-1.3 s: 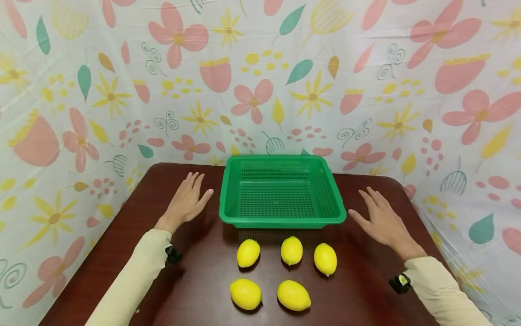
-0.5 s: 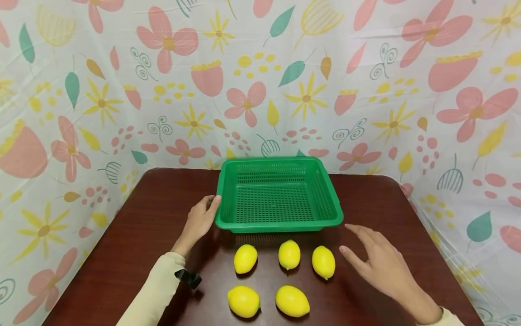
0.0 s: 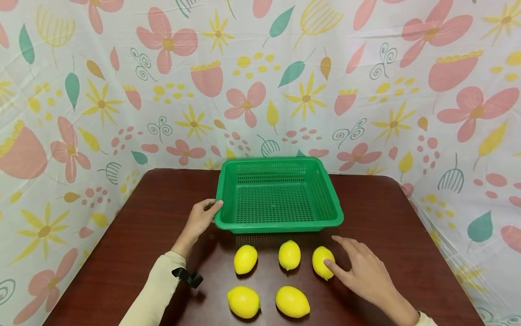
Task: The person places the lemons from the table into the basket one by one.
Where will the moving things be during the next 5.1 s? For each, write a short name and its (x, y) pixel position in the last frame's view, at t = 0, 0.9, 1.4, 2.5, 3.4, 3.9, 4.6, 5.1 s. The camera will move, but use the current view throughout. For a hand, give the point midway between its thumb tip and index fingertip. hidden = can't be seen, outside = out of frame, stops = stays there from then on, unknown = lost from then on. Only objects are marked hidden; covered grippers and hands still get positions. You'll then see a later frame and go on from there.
yellow lemon: (323, 263) (323, 260) (325, 257) (318, 191) (293, 181) (295, 184) (290, 192) (290, 192)
right hand: (336, 249) (326, 256) (328, 251) (322, 187) (298, 180) (299, 185) (301, 175) (310, 212)

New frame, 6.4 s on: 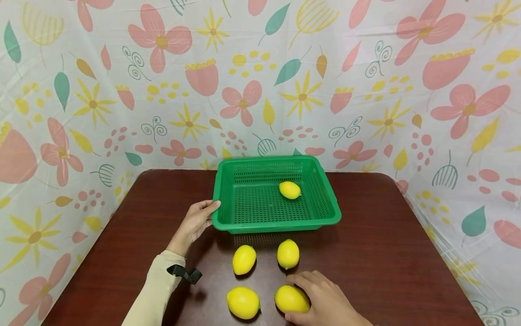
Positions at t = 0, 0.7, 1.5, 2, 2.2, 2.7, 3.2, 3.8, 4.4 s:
yellow lemon: (292, 301) (294, 299) (297, 257) (288, 198) (282, 184) (272, 179) (267, 183) stops
right hand: (292, 299) (294, 299) (298, 256) (291, 198) (286, 184) (275, 178) (272, 182) (271, 185) (282, 181)

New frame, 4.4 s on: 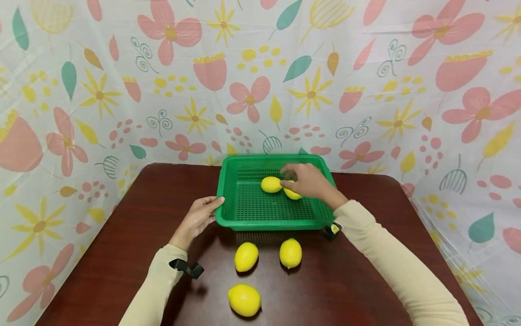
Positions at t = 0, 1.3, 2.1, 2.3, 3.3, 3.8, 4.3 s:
yellow lemon: (291, 253) (291, 252) (291, 253) (291, 253) (291, 256) (290, 239) (279, 207)
right hand: (288, 180) (296, 248) (295, 250) (296, 249) (293, 254) (293, 235) (281, 205)

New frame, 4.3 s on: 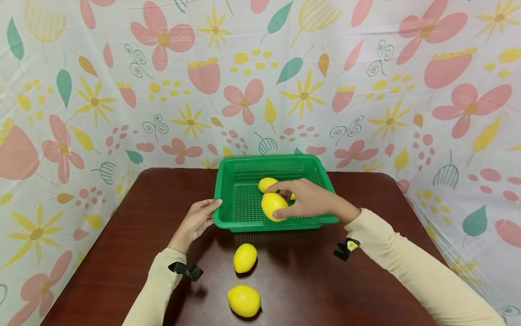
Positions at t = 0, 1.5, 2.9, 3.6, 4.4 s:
yellow lemon: (274, 206) (248, 184) stops
right hand: (277, 205) (251, 184) (259, 188) (267, 247) (247, 293)

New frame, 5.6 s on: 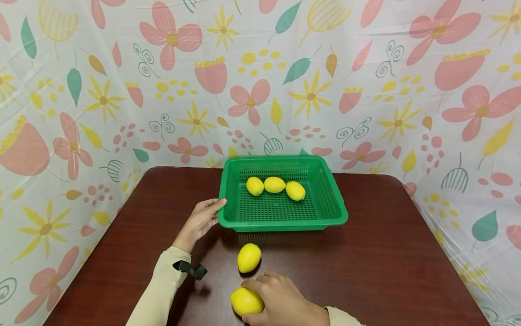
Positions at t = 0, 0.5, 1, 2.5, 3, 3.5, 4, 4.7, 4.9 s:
yellow lemon: (247, 302) (253, 283) (263, 251) (278, 194) stops
right hand: (249, 304) (256, 283) (266, 252) (284, 194) (284, 196) (284, 191) (280, 197) (259, 258) (258, 259)

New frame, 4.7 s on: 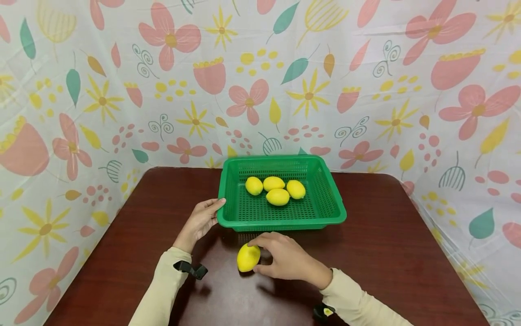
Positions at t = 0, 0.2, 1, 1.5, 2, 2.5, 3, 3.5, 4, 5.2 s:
yellow lemon: (248, 257) (248, 257) (248, 259) (248, 259) (252, 260) (251, 256) (254, 227) (258, 203) (258, 195) (249, 202)
right hand: (259, 257) (257, 258) (252, 261) (251, 260) (256, 262) (254, 259) (256, 229) (261, 205) (262, 196) (256, 205)

